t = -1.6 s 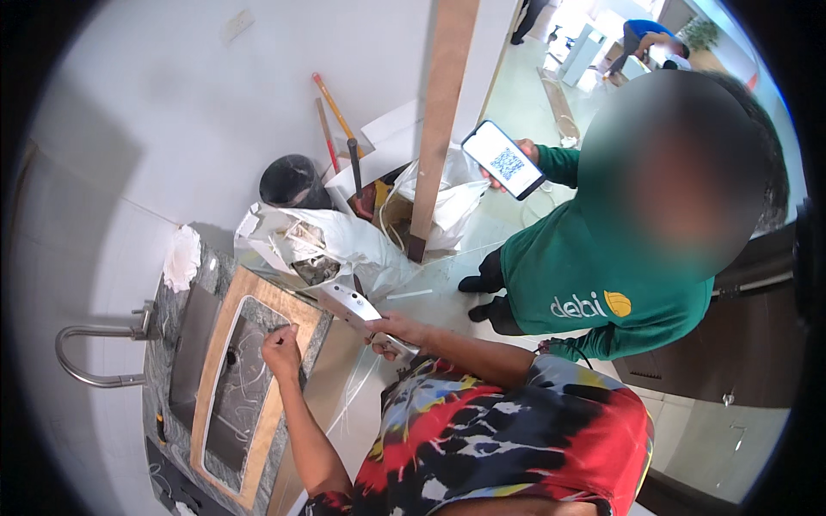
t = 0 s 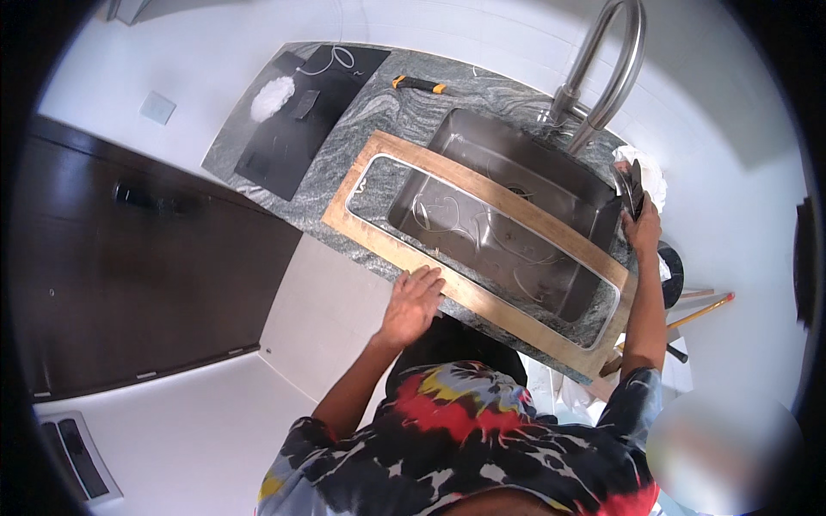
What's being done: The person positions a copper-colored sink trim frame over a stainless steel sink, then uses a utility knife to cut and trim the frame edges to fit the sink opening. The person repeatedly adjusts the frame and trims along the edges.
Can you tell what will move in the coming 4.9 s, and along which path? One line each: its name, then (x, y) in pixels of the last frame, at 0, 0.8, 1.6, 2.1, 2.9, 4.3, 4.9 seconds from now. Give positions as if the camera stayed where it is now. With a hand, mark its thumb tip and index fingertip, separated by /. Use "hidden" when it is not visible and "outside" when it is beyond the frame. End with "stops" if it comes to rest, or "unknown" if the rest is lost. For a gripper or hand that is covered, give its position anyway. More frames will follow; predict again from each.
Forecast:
wooden frame with white inner edging: (465, 293) (434, 278) (478, 300) (491, 299) (494, 300) (497, 297) (529, 324)
metal hand plane: (630, 188) (641, 209) stops
dark gray piece of sandpaper: (306, 104) (304, 105) (504, 336) (542, 343) (586, 349) (606, 361) hidden
left hand: (441, 301)/(441, 284) (306, 117)/(297, 111) (439, 285)/(448, 269) (445, 285)/(471, 252) (449, 288)/(474, 257) (452, 281)/(477, 251) (499, 380)/(502, 370)
right hand: (629, 211)/(648, 192) (518, 281)/(523, 277) (500, 318)/(504, 304) (505, 315)/(528, 305) (553, 336)/(578, 329) (592, 356)/(607, 355) (443, 448)/(444, 447)

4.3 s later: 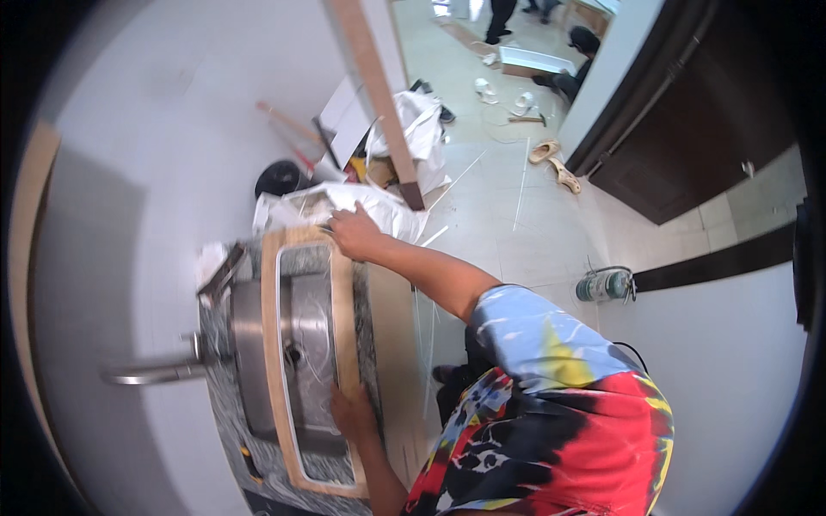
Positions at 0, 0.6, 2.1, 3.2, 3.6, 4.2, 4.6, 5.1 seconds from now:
wooden frame with white inner edging: (346, 355) (339, 326) (339, 326) hidden hidden hidden hidden hidden
dark gray piece of sandpaper: (330, 227) hidden (572, 107) (556, 97) (558, 112) (571, 115) (578, 127) (578, 130)
left hand: (363, 390)/(329, 385) (419, 295)/(411, 297) (468, 123)/(465, 130) (470, 20)/(467, 23) (463, 4)/(456, 3) outside outside outside
right hand: (336, 242)/(328, 227) (544, 258)/(544, 255) (571, 103)/(569, 108) (551, 91)/(553, 99) (552, 105)/(556, 115) (565, 110)/(568, 117) (570, 120)/(574, 129) (571, 125)/(576, 131)

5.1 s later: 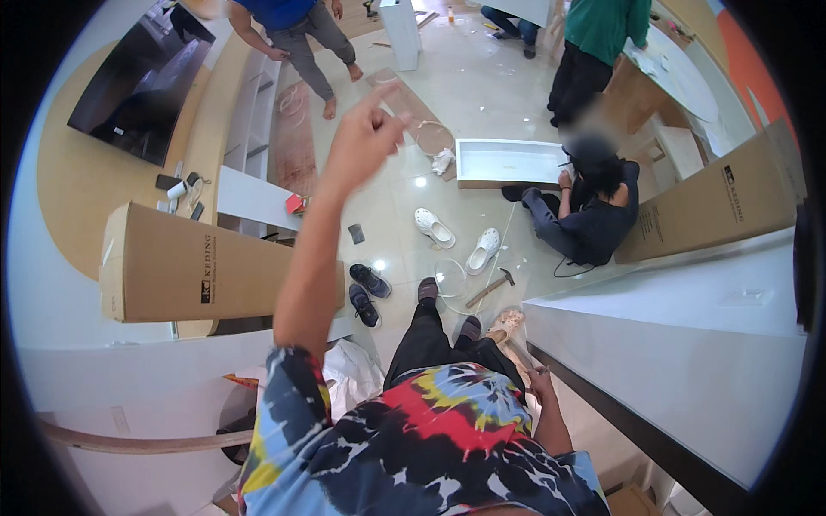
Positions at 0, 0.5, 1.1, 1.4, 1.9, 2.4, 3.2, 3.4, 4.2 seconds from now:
dark gray piece of sandpaper: (537, 374) (548, 391) (536, 381) (531, 386) (534, 378) (533, 377) (539, 365) (535, 352) (502, 246)
left hand: (402, 124)/(394, 95) (296, 106)/(278, 83) (314, 141)/(302, 121) (379, 260)/(375, 243) (392, 349)/(391, 347) (400, 348)/(396, 349) (402, 334)/(400, 336) (393, 325)/(391, 327) (360, 281)/(362, 285)
right hand: (527, 371)/(536, 367) (541, 389)/(542, 386) (528, 382)/(530, 378) (525, 386)/(526, 383) (528, 378)/(529, 373) (525, 376)/(529, 372) (532, 366)/(531, 364) (528, 353)/(527, 351) (494, 253)/(495, 250)

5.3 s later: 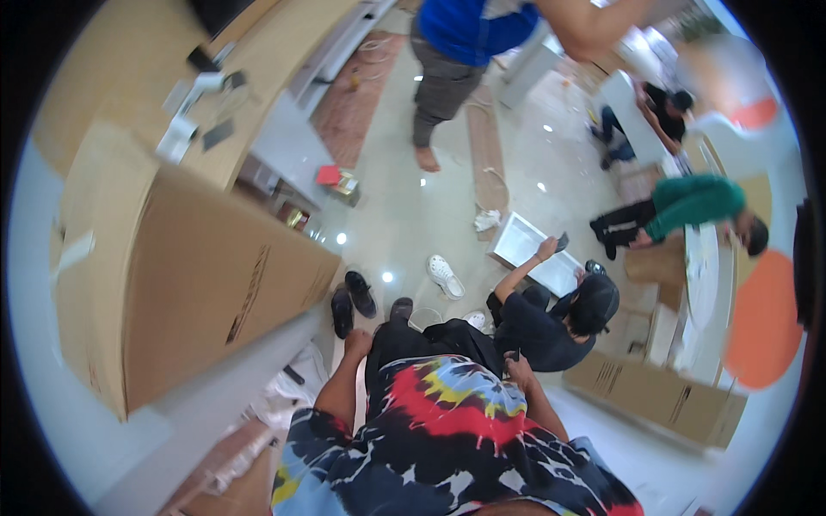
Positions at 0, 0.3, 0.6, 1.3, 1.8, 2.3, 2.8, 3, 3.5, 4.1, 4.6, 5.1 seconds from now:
dark gray piece of sandpaper: (511, 359) (500, 376) (500, 378) (515, 287) (501, 287) (496, 307) (495, 311) (491, 308) (599, 112) hidden hidden (507, 334)
left hand: (369, 333)/(367, 337) (367, 336)/(363, 338) (379, 306)/(375, 307) (499, 365)/(489, 360) (494, 378)/(483, 385) (505, 381)/(492, 395) (495, 385)/(485, 399) (501, 380)/(486, 386) (479, 395)/(462, 410) (445, 396)/(431, 411) (351, 373)/(347, 381) (361, 356)/(357, 366)
right hand: (507, 361)/(504, 356) (495, 377)/(492, 372) (495, 374)/(491, 376) (512, 292)/(510, 284) (499, 293)/(496, 293) (492, 313)/(489, 313) (491, 317)/(488, 317) (486, 311)/(484, 312) (591, 125)/(600, 113) (632, 143)/(647, 139) (532, 297)/(529, 300) (505, 338)/(502, 333)

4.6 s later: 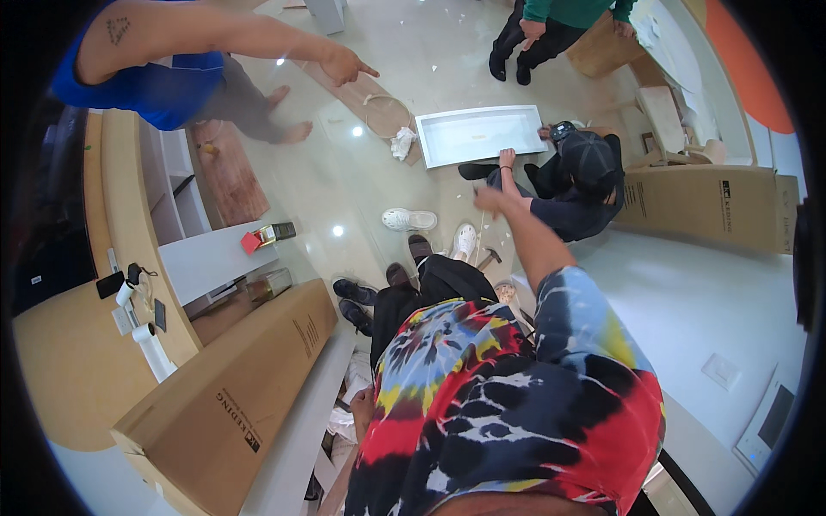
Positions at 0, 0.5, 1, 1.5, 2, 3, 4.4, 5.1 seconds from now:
dark gray piece of sandpaper: hidden (483, 249) (486, 174) (457, 282) (418, 395) (410, 500) outside outside
left hand: (368, 386)/(373, 391) (356, 378)/(360, 385) (359, 385)/(363, 391) (398, 399)/(404, 402) (449, 439)/(453, 434) (457, 487)/(458, 486) outside outside
right hand: (477, 201)/(479, 203) (481, 257)/(479, 249) (485, 186)/(482, 174) (431, 286)/(427, 277) (423, 400)/(417, 395) (413, 502)/(408, 500) outside outside

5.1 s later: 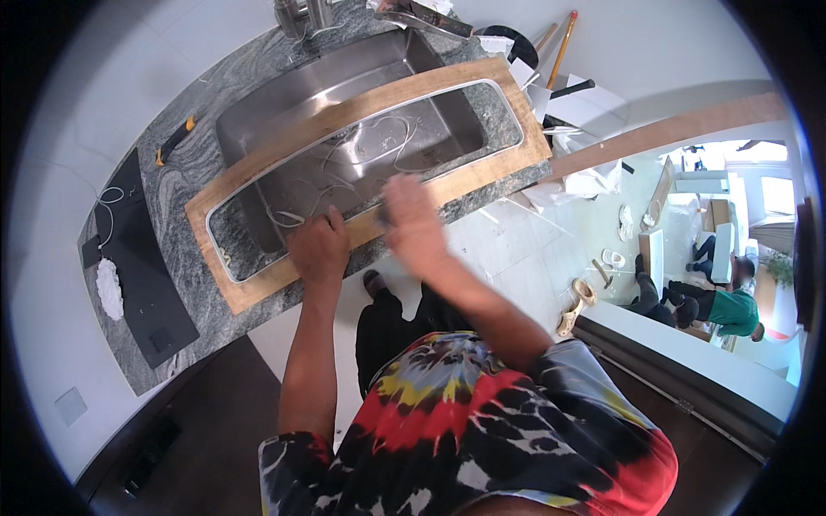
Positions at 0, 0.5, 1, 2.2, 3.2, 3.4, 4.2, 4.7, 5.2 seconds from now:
wooden frame with white inner edging: (377, 221) (373, 224) (369, 228) (400, 210) (400, 208) (397, 213) (398, 212) (369, 226) (362, 224)
dark gray piece of sandpaper: (386, 213) (387, 223) (387, 225) (504, 170) (503, 160) (499, 172) (501, 163) (382, 234) (368, 231)
right hand: (396, 225)/(393, 187) (393, 240)/(394, 195) (404, 235)/(399, 191) (497, 169)/(511, 146) (501, 163)/(514, 137) (495, 173)/(507, 150) (501, 158)/(514, 136) (401, 240)/(389, 194) (379, 247)/(367, 208)

